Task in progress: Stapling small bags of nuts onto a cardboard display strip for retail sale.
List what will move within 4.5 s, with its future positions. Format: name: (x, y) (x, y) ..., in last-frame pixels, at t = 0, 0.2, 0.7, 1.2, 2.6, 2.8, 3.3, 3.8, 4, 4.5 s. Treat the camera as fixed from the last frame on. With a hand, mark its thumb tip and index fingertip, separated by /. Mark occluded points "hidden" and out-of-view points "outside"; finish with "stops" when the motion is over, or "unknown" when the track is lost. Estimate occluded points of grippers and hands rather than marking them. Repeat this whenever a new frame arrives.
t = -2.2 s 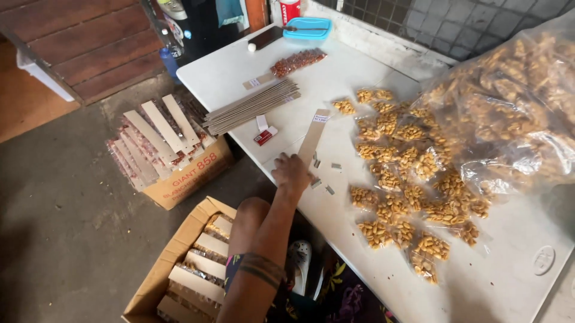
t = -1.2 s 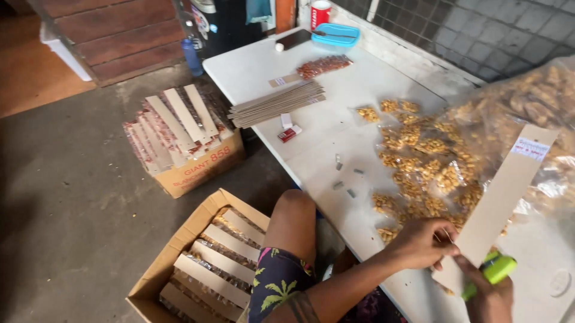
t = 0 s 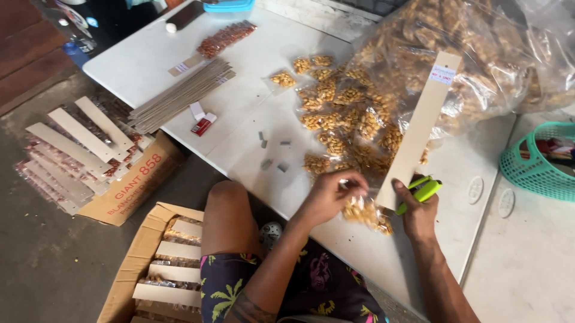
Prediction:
labelled cardboard display strip: (420, 130) (410, 124) (388, 128) (394, 122) (384, 124) (387, 133) (380, 127) (376, 121) (376, 120) (401, 120)
lime green stapler: (419, 195) (410, 196) (402, 196) (402, 194) (399, 181) (399, 185) (394, 184) (394, 185) (393, 185) (397, 171)
small bag of nuts: (361, 212) (374, 218) (366, 217) (364, 215) (371, 216) (365, 217) (362, 215) (363, 218) (363, 218) (368, 214)
small bag of nuts: (316, 164) (316, 164) (316, 164) (316, 164) (324, 166) (323, 172) (359, 196) (364, 205) (363, 204) (369, 203)
left hand: (366, 190)/(365, 187) (379, 200)/(367, 186) (373, 200)/(358, 193) (364, 199)/(359, 193) (337, 189)/(333, 162) (318, 187)/(322, 169) (353, 189)/(351, 184) (360, 187)/(356, 183) (359, 187)/(357, 184) (364, 189)/(363, 187)
right hand: (393, 186)/(401, 183) (382, 188)/(394, 191) (371, 205)/(386, 199) (369, 199)/(382, 196) (370, 185)/(379, 179) (376, 188)/(383, 180) (379, 177)/(382, 181) (363, 189)/(374, 180) (362, 190)/(372, 180) (424, 151)/(402, 157)

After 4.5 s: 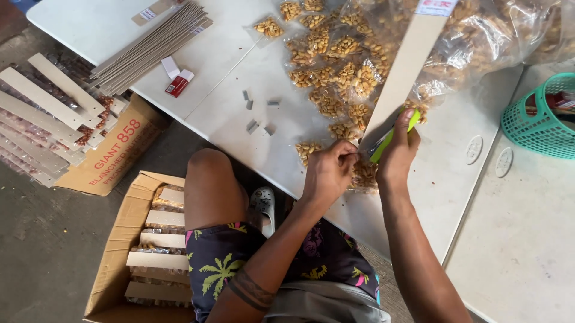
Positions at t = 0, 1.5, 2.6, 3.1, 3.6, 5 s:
labelled cardboard display strip: (402, 76) (391, 88) (421, 84) (412, 101) (388, 112) (397, 103)
lime green stapler: (394, 135) (412, 151) (413, 135) (415, 143) (413, 146) (433, 137)
small bag of nuts: (361, 182) (371, 198) (373, 200) (371, 207) (372, 213) (377, 215)
small bag of nuts: (362, 170) (373, 186) (377, 189) (376, 197) (376, 201) (380, 203)
small bag of nuts: hidden (375, 167) (381, 174) (382, 180) (378, 183) (381, 192)
small bag of nuts: hidden hidden hidden (334, 104) (324, 138) (384, 174)
left hand: (357, 156)/(356, 153) (372, 150)/(372, 147) (381, 160)/(378, 155) (337, 128)/(340, 101) (318, 122)/(318, 117) (382, 155)/(375, 150)
right hand: (425, 113)/(399, 120) (381, 146)/(394, 144) (423, 107)/(406, 122) (387, 146)/(397, 137) (385, 145)/(397, 136) (447, 114)/(427, 122)

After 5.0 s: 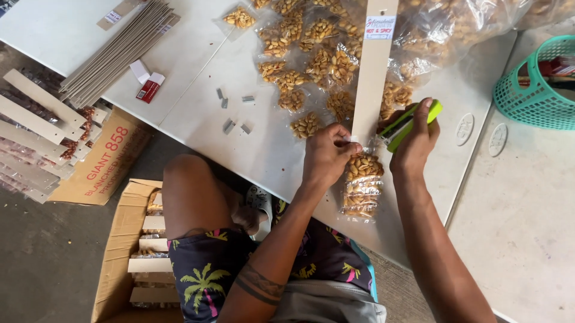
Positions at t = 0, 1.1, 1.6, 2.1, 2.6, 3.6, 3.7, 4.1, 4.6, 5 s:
labelled cardboard display strip: (370, 90) (394, 77) (377, 93) (378, 93) (383, 88) (397, 79) (392, 78) (419, 97) (392, 93) (395, 92)
lime green stapler: (411, 124) (425, 130) (402, 133) (404, 134) (408, 131) (405, 102) (415, 107) (427, 127) (413, 125) (416, 124)
small bag of nuts: (358, 210) (365, 223) (359, 213) (359, 212) (360, 210) (367, 209) (363, 204) (364, 209) (365, 214) (366, 215)
small bag of nuts: (360, 198) (369, 213) (362, 201) (362, 201) (363, 198) (369, 197) (366, 194) (369, 198) (369, 204) (370, 205)
small bag of nuts: (362, 186) (372, 204) (365, 190) (365, 191) (366, 189) (371, 186) (369, 185) (375, 188) (372, 194) (373, 194)
small bag of nuts: (364, 167) (375, 194) (368, 180) (367, 181) (369, 177) (372, 175) (372, 177) (381, 177) (379, 180) (377, 182)
small bag of nuts: hidden (376, 180) (370, 165) (369, 168) (370, 167) (374, 165) (375, 169) (385, 168) (382, 170) (379, 172)
small bag of nuts: (305, 125) (305, 125) (295, 132) (353, 149) (372, 149) (375, 153) (378, 157) (390, 155) (385, 159) (381, 162)
small bag of nuts: hidden hidden hidden hidden hidden hidden hidden (353, 159) (374, 160) (385, 145)
left hand: (360, 147)/(352, 143) (372, 156)/(360, 146) (301, 158)/(304, 132) (356, 141)/(360, 137) (369, 130)/(362, 119) (374, 137)/(371, 133) (375, 134)/(370, 128) (344, 170)/(354, 156) (368, 123)/(366, 117) (382, 121)/(373, 108)
right hand: (422, 98)/(404, 107) (396, 126)/(408, 134) (371, 137)/(385, 123) (392, 120)/(392, 121) (379, 124)/(389, 119) (431, 79)/(404, 96) (450, 71)/(412, 89) (399, 128)/(410, 112) (406, 113)/(401, 117) (386, 116)/(397, 116)

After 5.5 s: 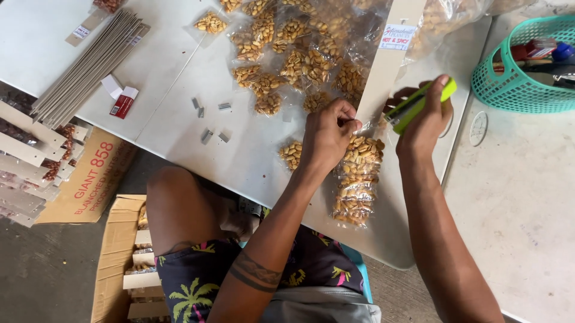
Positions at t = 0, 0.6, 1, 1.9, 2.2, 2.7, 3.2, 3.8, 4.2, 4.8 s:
labelled cardboard display strip: (377, 90) (373, 101) (377, 105) (382, 99) (378, 99) (386, 103) (376, 114) (383, 122) stops
lime green stapler: (420, 103) (398, 111) (403, 120) (408, 120) (406, 121) (419, 97) (406, 114) (410, 122) (413, 123) (415, 120)
small bag of nuts: (351, 216) (360, 223) (361, 228) (360, 230) (361, 231) (359, 230) (371, 237) (370, 242) stops
small bag of nuts: (353, 206) (363, 212) (363, 217) (364, 219) (365, 219) (361, 219) (373, 226) (372, 231) stops
small bag of nuts: (356, 196) (366, 199) (367, 204) (367, 207) (367, 208) (363, 208) (375, 212) (375, 216) stops
small bag of nuts: (358, 184) (367, 184) (370, 189) (369, 192) (369, 193) (365, 195) (376, 196) (376, 200) stops
small bag of nuts: (359, 173) (368, 172) (371, 177) (369, 180) (369, 181) (366, 182) (376, 183) stops
small bag of nuts: (361, 162) (367, 161) (371, 166) (369, 168) (369, 169) (369, 171) (374, 172) stops
small bag of nuts: (364, 148) (367, 148) (372, 153) (371, 156) (370, 157) (371, 160) (374, 161) stops
small bag of nuts: (292, 154) (289, 155) (288, 156) (373, 139) (372, 141) (374, 147) (373, 148) (379, 150) stops
small bag of nuts: hidden (336, 165) (336, 165) (336, 165) (336, 165) (336, 165) (336, 165) (308, 155) (373, 152) (379, 140)
left hand: (361, 123)/(356, 119) (325, 170)/(320, 136) (278, 141)/(281, 135) (367, 123)/(365, 116) (364, 126)/(362, 120) (370, 129)/(366, 124) (361, 140)/(358, 123) (304, 168)/(299, 148) (367, 133)/(367, 125) (374, 123)/(364, 109)
right hand: (441, 77)/(418, 88) (365, 117)/(380, 106) (370, 120)/(387, 110) (380, 118)/(393, 109) (380, 118)/(392, 109) (441, 70)/(418, 85) (387, 105)/(387, 99) (383, 117)/(398, 112) (401, 106)/(400, 107) (384, 115)/(399, 109)

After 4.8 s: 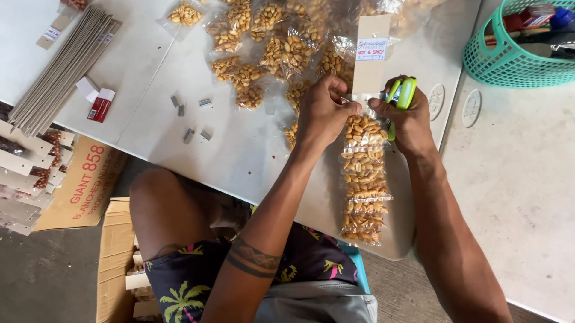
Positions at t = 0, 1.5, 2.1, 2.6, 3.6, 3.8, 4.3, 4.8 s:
labelled cardboard display strip: (367, 108) (360, 114) (361, 120) (362, 123) (365, 125) (365, 127) (366, 137) (369, 140)
lime green stapler: (401, 103) (405, 84) (393, 107) (392, 108) (398, 78) (391, 77) (391, 100) (396, 106)
small bag of nuts: (360, 236) (368, 247) (368, 254) (373, 256) (373, 255) (377, 256) (370, 270) (370, 267)
small bag of nuts: (363, 223) (369, 235) (369, 242) (374, 244) (372, 244) (376, 245) (372, 256) (373, 254)
small bag of nuts: (366, 209) (369, 220) (371, 226) (375, 227) (372, 228) (375, 230) (373, 241) (374, 240)
small bag of nuts: (366, 190) (368, 205) (369, 208) (372, 208) (370, 211) (372, 213) (373, 222) (374, 222)
small bag of nuts: (365, 177) (366, 192) (367, 195) (368, 194) (368, 197) (369, 199) (371, 208) (371, 208)
small bag of nuts: (364, 164) (365, 178) (365, 181) (365, 180) (366, 183) (367, 185) (369, 193) (370, 193)
small bag of nuts: (364, 151) (364, 166) (364, 168) (364, 168) (364, 169) (364, 172) (367, 180) (369, 181)
small bag of nuts: (364, 140) (364, 154) (363, 157) (363, 157) (364, 157) (362, 160) (368, 166) (370, 168)
small bag of nuts: (364, 127) (358, 142) (360, 144) (366, 148) (363, 146) (361, 149) (365, 155) (369, 156)
small bag of nuts: hidden hidden (291, 69) (366, 130) (365, 131) (364, 133) (366, 141) (369, 147)
small bag of nuts: hidden hidden hidden hidden hidden hidden (284, 60) (350, 122)
left hand: (358, 109)/(347, 95) (356, 118)/(347, 110) (282, 69)/(282, 64) (360, 110)/(353, 95) (361, 109)/(354, 102) (363, 112)/(359, 105) (294, 86)/(292, 49) (344, 99)/(340, 88)
right hand: (368, 100)/(384, 93) (401, 52)/(389, 66) (360, 109)/(378, 95) (362, 100)/(373, 95) (414, 38)/(394, 62) (408, 38)/(387, 59) (366, 99)/(372, 92) (386, 84)/(380, 91)

